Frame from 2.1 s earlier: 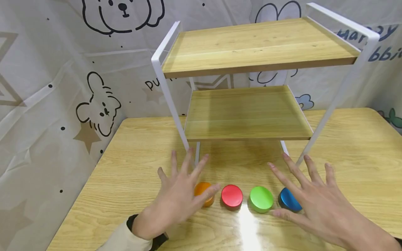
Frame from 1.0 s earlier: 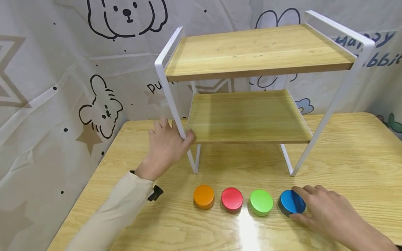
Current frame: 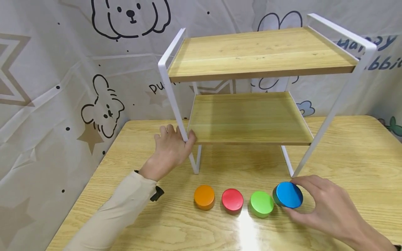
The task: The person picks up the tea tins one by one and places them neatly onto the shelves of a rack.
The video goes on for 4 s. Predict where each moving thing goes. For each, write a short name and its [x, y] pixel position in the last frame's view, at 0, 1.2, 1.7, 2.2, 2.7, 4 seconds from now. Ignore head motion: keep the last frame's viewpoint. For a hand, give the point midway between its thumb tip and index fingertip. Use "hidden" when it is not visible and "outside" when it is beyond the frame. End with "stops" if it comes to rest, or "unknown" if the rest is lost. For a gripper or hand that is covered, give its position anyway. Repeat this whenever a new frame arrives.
blue round tea tin: [288, 196] [258, 174] [240, 161] [225, 152] [216, 145] [206, 128]
right hand: [283, 195] [255, 173] [240, 162] [225, 152] [217, 147] [208, 131]

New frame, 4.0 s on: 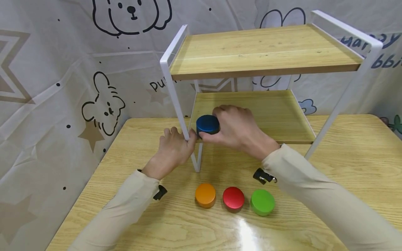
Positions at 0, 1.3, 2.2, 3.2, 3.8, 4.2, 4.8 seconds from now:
right hand: [210, 130] [207, 125] [237, 158] [262, 199] [260, 200] stops

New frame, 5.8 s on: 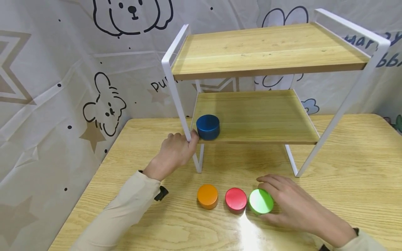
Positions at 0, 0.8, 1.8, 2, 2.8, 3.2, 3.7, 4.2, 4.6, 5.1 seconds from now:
green round tea tin: [261, 202] [260, 199] [253, 191] [249, 190] [243, 176] [244, 173] [243, 171] [244, 167] [245, 157] [242, 154]
right hand: [256, 199] [256, 198] [250, 192] [246, 190] [240, 175] [242, 172] [241, 172] [242, 167] [244, 160] [241, 157]

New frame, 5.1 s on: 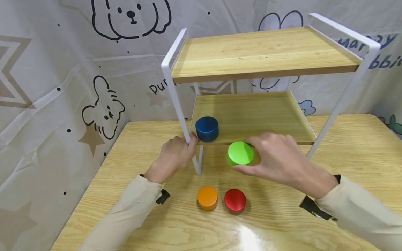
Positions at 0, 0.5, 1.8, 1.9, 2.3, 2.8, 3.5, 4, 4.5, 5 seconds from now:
green round tea tin: [241, 155] [236, 149] [235, 129] stops
right hand: [239, 158] [237, 155] [236, 135] [236, 134] [235, 133] [235, 134] [244, 131] [244, 139] [246, 148] [242, 161]

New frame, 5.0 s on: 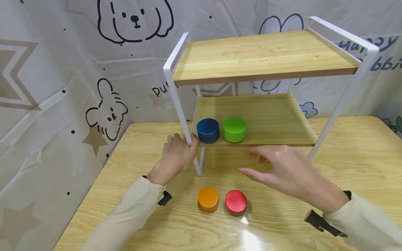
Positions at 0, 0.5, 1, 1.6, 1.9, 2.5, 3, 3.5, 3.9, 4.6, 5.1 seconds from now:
right hand: [243, 162] [240, 172] [235, 186] [235, 196] [236, 200] [237, 204] [235, 202] [235, 203] [235, 203] [235, 202] [233, 198]

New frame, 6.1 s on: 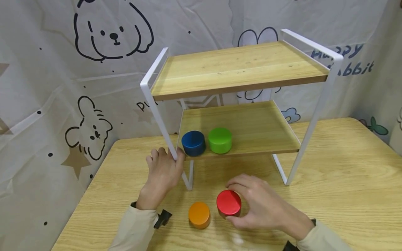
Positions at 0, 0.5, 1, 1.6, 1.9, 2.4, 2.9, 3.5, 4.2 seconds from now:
red round tea tin: [229, 204] [228, 202] [227, 200] [227, 199] [228, 198] [228, 197] [229, 196] [235, 188] [239, 172]
right hand: [226, 203] [226, 201] [224, 197] [224, 199] [224, 198] [225, 197] [225, 197] [231, 188] [236, 172]

